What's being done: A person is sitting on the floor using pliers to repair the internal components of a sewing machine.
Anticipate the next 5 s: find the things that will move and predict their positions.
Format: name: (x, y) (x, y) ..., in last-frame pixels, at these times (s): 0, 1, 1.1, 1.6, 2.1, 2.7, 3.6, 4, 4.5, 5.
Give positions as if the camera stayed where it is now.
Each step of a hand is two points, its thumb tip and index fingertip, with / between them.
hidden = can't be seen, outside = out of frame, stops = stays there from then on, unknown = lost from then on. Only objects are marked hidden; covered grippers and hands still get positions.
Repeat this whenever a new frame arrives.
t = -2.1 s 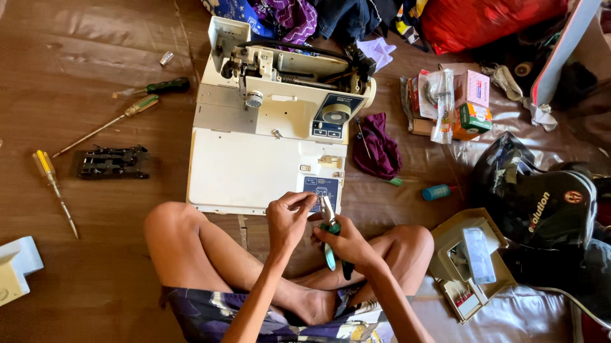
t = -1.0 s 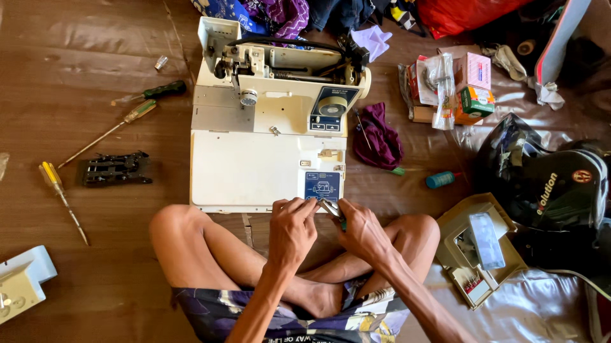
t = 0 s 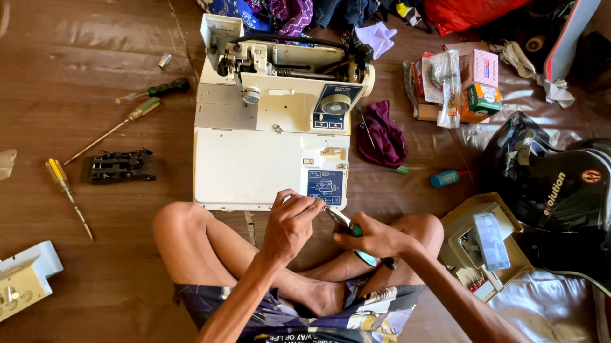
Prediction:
green-handled pliers: (354, 230) (343, 240) (343, 239) (359, 222) (344, 225) (331, 210) (325, 224) (325, 219) (324, 214) (312, 185)
small metal spring: (325, 208) (322, 205) (323, 204) (312, 192) (305, 186) (312, 190) hidden hidden hidden hidden
left hand: (314, 204)/(322, 206) (322, 204)/(327, 204) (324, 203)/(328, 202) (310, 196)/(314, 188) (306, 194)/(313, 184) (314, 198)/(312, 189) (321, 208)/(320, 197) (311, 218)/(319, 200) (308, 193)/(314, 188) (286, 194)/(307, 193)
right hand: (327, 241)/(343, 240) (328, 242)/(332, 246) (330, 241)/(330, 242) (347, 219)/(346, 212) (331, 228)/(328, 210) (323, 219)/(321, 219) (308, 230)/(312, 213) (320, 222)/(313, 224) (308, 216)/(312, 228) (282, 188)/(281, 201)

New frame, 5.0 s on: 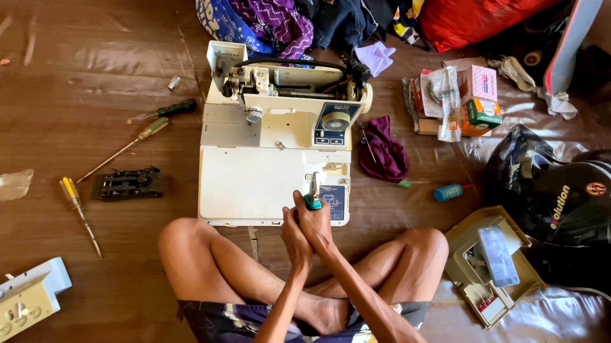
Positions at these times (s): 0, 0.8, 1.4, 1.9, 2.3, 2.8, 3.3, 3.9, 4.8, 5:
green-handled pliers: (313, 200) (362, 222) (437, 215) (462, 198) (456, 196) (456, 198) (431, 186) (371, 219) (356, 220) (352, 221)
small metal spring: hidden hidden hidden hidden hidden (429, 172) (397, 184) (338, 205) (330, 212) (327, 210)
left hand: (289, 209)/(310, 208) (344, 208)/(348, 205) (414, 212)/(423, 210) (438, 198)/(442, 202) (434, 193)/(437, 193) (430, 178)/(427, 169) (395, 191)/(395, 181) (335, 215)/(331, 204) (326, 223)/(326, 212) (328, 225)/(323, 209)
right hand: (283, 204)/(283, 216) (334, 219)/(337, 221) (425, 218)/(419, 208) (454, 208)/(438, 187) (450, 206)/(433, 185) (443, 201)/(435, 186) (407, 180)/(404, 185) (351, 225)/(348, 197) (363, 236)/(355, 208) (358, 236)/(352, 212)

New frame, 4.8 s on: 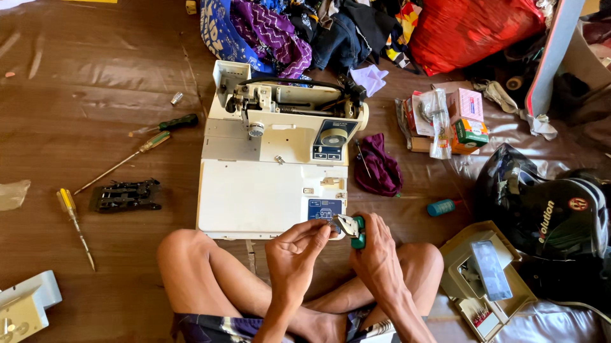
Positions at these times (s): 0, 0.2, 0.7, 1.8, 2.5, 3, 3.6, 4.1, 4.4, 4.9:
green-handled pliers: (356, 231) (352, 232) (347, 241) (343, 241) (346, 187) (341, 178) (339, 172) (336, 171) (331, 181) (323, 236)
small metal spring: (333, 221) (330, 220) (326, 229) (327, 226) (300, 99) hidden hidden (306, 107) (327, 147) (304, 207)
left hand: (330, 231)/(330, 221) (331, 233)/(327, 219) (327, 231)/(329, 223) (328, 233)/(323, 223) (301, 98)/(298, 95) (296, 109)/(296, 109) (292, 106)/(295, 109) (305, 110)/(302, 102) (325, 151)/(322, 148) (303, 209)/(300, 204)
right hand: (363, 246)/(355, 219) (358, 247)/(352, 223) (337, 244)/(343, 239) (346, 247)/(340, 213) (335, 189)/(335, 182) (328, 178)/(326, 168) (328, 171)/(324, 171) (325, 173)/(322, 163) (319, 184)/(315, 182) (312, 241)/(300, 232)

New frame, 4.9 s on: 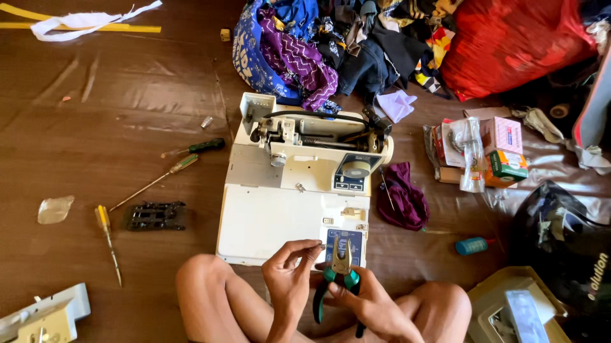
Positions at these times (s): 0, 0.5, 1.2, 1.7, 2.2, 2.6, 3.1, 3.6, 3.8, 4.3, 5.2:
green-handled pliers: (341, 277) (340, 323) (339, 334) (331, 314) (330, 287) (327, 285) (331, 287) (324, 288) (327, 291) (338, 315) (332, 308)
left hand: (322, 249)/(318, 244) (326, 280)/(324, 274) (337, 296)/(344, 289) (327, 291)/(333, 280) (316, 280)/(317, 291) (305, 289)/(316, 297) (302, 295)/(314, 303) (301, 299)/(312, 305) (302, 287)/(313, 294) (339, 295)/(341, 288) (317, 296)/(323, 283)
right hand: (329, 284)/(318, 270) (333, 336)/(324, 323) outside (320, 308)/(313, 316) (313, 286)/(317, 298) (309, 282)/(312, 293) (311, 281)/(314, 293) (310, 286)/(313, 299) (311, 289)/(314, 302) (320, 319)/(322, 322) (321, 298)/(326, 322)

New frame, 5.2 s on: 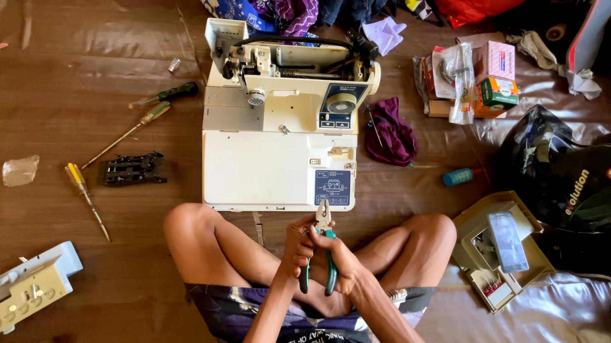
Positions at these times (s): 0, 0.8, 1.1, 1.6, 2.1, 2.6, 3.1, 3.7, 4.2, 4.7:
green-handled pliers: (322, 237) (321, 223) (323, 224) (339, 220) (335, 221) (337, 222) (340, 206) (347, 225) (403, 223) (374, 210)
left hand: (307, 230)/(313, 218) (318, 235)/(332, 242) (305, 232)/(320, 240) (341, 198)/(343, 209) (334, 198)/(319, 214) (344, 190)/(336, 214) (327, 203)/(336, 208) (325, 219)/(329, 228) (371, 225)/(369, 226) (361, 192)/(358, 181)
right hand: (309, 225)/(315, 247) (300, 219)/(308, 232) (306, 223)/(307, 233) (321, 214)/(326, 228) (329, 222)/(314, 220) (321, 210)/(326, 226) (318, 208)/(318, 219) (329, 221)/(330, 229) (392, 219)/(390, 222) (362, 208)/(364, 214)

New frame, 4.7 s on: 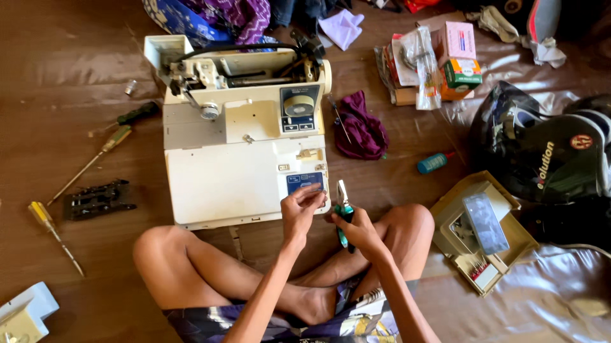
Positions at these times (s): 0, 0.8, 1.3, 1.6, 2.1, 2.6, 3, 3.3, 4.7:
green-handled pliers: (344, 211) (338, 205) (336, 212) (306, 222) (278, 229) (286, 240) (291, 245) (293, 245) (276, 236)
small metal spring: (322, 192) (311, 196) (305, 210) (262, 223) (222, 233) (235, 245) (239, 251) (238, 253) (236, 240)
left hand: (325, 195)/(321, 184) (308, 202)/(310, 192) (303, 213)/(307, 209) (258, 226)/(268, 225) (221, 238)/(222, 231) (228, 251)/(233, 244) (235, 252)/(239, 249) (234, 255)/(239, 250) (238, 245)/(235, 235)
right hand: (331, 210)/(334, 216) (346, 222)/(340, 183) (355, 217)/(339, 183) (321, 230)/(306, 204) (282, 233)/(273, 222) (276, 246)/(279, 232) (280, 252)/(281, 239) (282, 255)/(279, 238) (303, 247)/(263, 220)

